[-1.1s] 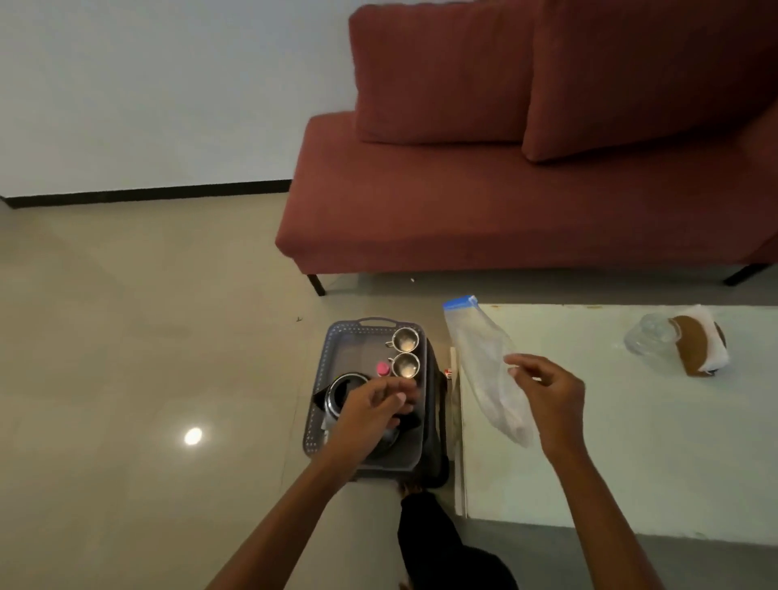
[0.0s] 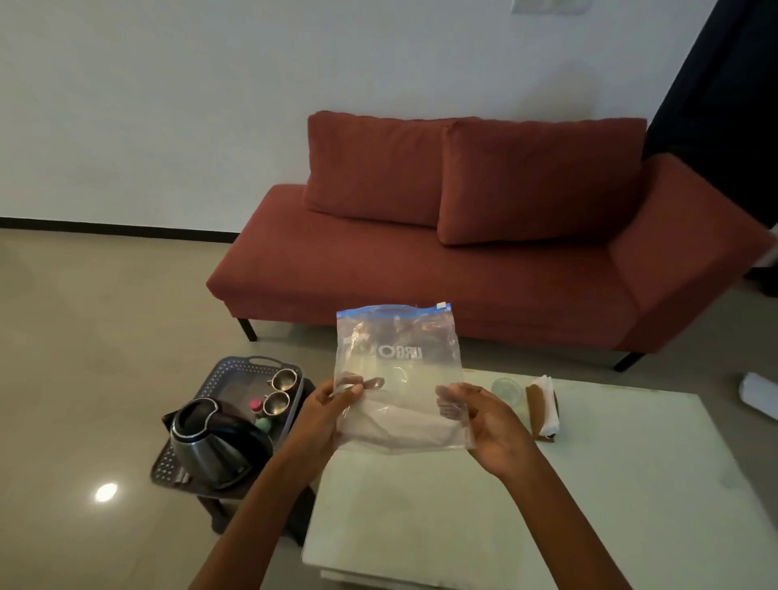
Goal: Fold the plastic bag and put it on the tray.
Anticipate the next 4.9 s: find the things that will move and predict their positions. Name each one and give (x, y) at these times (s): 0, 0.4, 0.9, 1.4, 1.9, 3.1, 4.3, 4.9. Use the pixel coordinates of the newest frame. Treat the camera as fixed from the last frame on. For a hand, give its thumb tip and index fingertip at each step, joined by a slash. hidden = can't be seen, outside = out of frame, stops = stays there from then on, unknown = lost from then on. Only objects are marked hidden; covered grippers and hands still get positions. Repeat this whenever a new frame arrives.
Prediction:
clear plastic zip bag with blue seal: (400, 380) (412, 399) (381, 372) (372, 353) (369, 338) (395, 380) (392, 358) (366, 381)
left hand: (362, 390)/(367, 381) (364, 382)/(369, 361) (332, 378)/(344, 368) (304, 360)/(326, 365) (313, 338)/(324, 309) (378, 374)/(388, 367) (362, 374)/(366, 368) (321, 404)/(312, 391)
right hand: (445, 390)/(440, 390) (469, 370)/(459, 371) (427, 382)/(414, 364) (437, 351)/(414, 350) (435, 347)/(401, 324) (386, 356)/(402, 337) (430, 346)/(433, 331) (410, 365)/(412, 353)

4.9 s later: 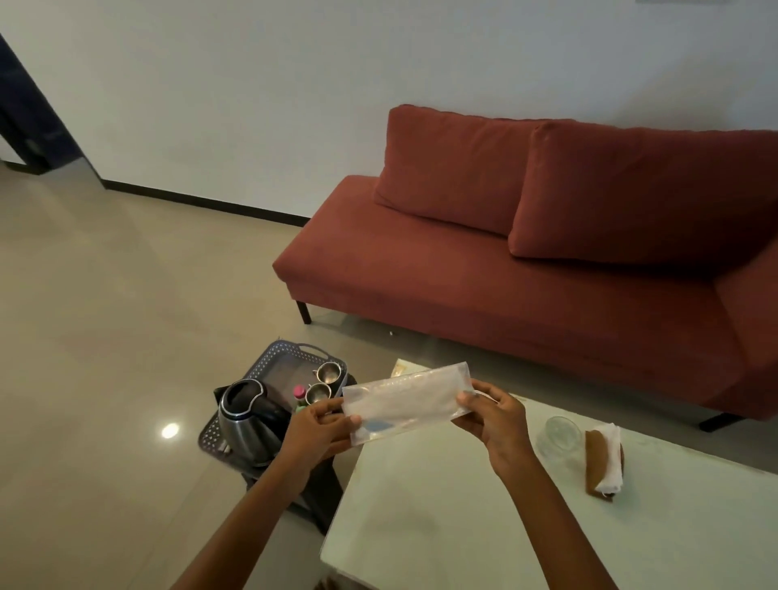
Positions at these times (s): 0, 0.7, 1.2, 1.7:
clear plastic zip bag with blue seal: (407, 403) (278, 341) (281, 335) (284, 367)
left hand: (357, 418)/(350, 402) (232, 356)/(239, 345) (222, 361)/(229, 354) (230, 371)/(239, 367)
right hand: (458, 395)/(462, 382) (314, 345)/(318, 337) (304, 320)/(301, 315) (304, 345)/(303, 343)

